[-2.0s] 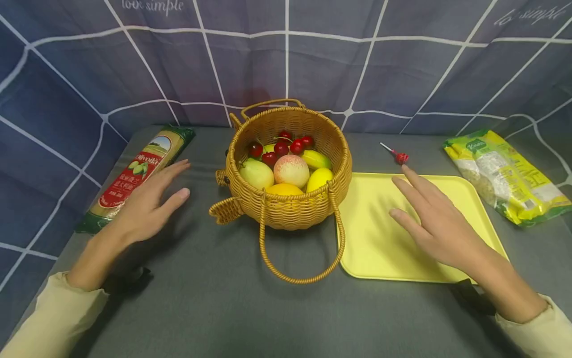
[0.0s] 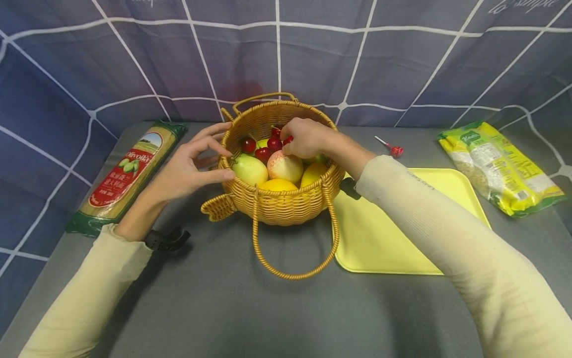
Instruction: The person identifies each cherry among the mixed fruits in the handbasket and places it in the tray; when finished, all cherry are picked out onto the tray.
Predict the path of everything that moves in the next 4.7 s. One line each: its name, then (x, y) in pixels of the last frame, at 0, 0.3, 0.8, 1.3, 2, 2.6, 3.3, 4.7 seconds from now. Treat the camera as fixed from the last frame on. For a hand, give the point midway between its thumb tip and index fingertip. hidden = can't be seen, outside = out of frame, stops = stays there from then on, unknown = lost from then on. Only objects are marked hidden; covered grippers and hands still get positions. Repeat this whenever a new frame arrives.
red cherry: (288, 140) (287, 141) (286, 140) (280, 135) (352, 135) (416, 183) (428, 198) hidden
right hand: (279, 144) (280, 144) (278, 142) (273, 137) (344, 138) (416, 180) (427, 200) (346, 149)

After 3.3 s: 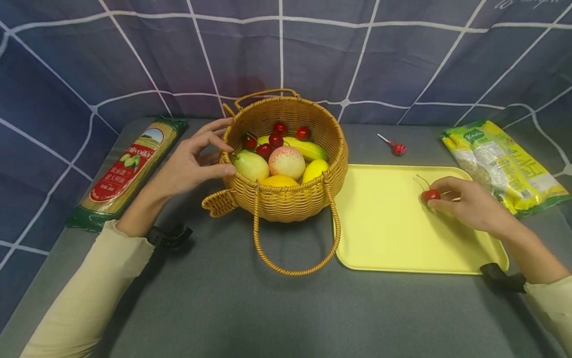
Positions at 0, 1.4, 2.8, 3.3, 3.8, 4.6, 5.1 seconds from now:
red cherry: (276, 141) (276, 141) (278, 142) (278, 135) (277, 129) (361, 144) (408, 184)
right hand: (430, 198) (349, 145) (268, 148) (268, 143) (267, 134) (351, 143) (402, 187)

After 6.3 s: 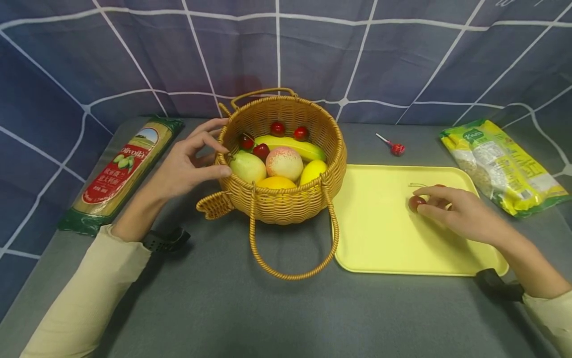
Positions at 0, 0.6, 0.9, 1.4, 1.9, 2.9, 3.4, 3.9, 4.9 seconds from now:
red cherry: (416, 204) (380, 199) stops
red cherry: (261, 151) (261, 151) (261, 151) (261, 151) (261, 151) (261, 150) (264, 136) (263, 130) (392, 162)
right hand: (418, 202) (398, 169) (355, 151) (276, 130) (259, 136) (250, 150) (257, 142) (256, 131) (392, 164)

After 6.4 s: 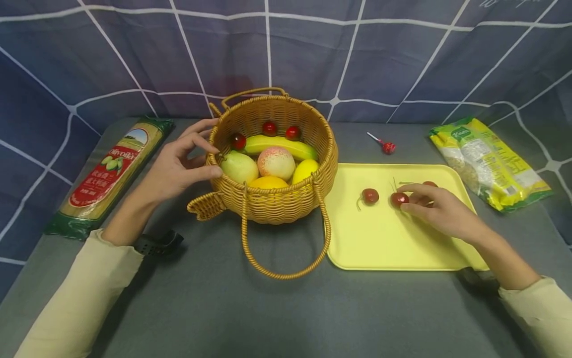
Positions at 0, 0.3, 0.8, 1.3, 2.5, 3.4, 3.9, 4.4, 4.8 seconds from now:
red cherry: (293, 132) (293, 132) (293, 132) (293, 132) hidden hidden (275, 126) (281, 118) (346, 132)
right hand: (401, 201) (402, 198) (396, 180) (326, 132) (268, 137) (269, 136) (267, 132) (273, 119) (342, 130)

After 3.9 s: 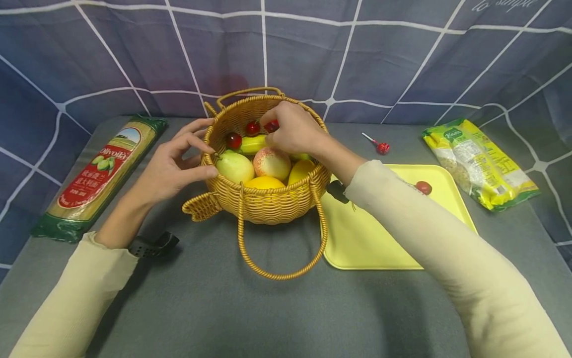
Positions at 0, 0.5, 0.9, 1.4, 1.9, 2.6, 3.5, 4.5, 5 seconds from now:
red cherry: (271, 125) (279, 118) (343, 133) (405, 179) (418, 208) (420, 219) stops
red cherry: (253, 128) (253, 128) (253, 128) (253, 128) (253, 128) (253, 128) (253, 128) (253, 128) (268, 133)
right hand: (263, 132) (270, 119) (338, 130) (405, 182) (418, 210) (420, 205) (332, 144) (258, 127) (257, 135)

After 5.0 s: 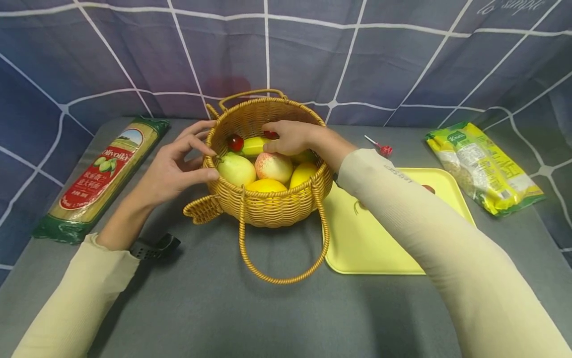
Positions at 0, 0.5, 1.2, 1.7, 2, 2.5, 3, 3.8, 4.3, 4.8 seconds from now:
red cherry: (271, 134) (270, 134) (269, 123) (264, 129) (273, 126) (351, 143) (403, 199) (398, 224) (395, 235) (395, 235)
right hand: (259, 137) (256, 135) (260, 128) (255, 132) (262, 129) (343, 145) (395, 201) (392, 227) (395, 213) (347, 163)

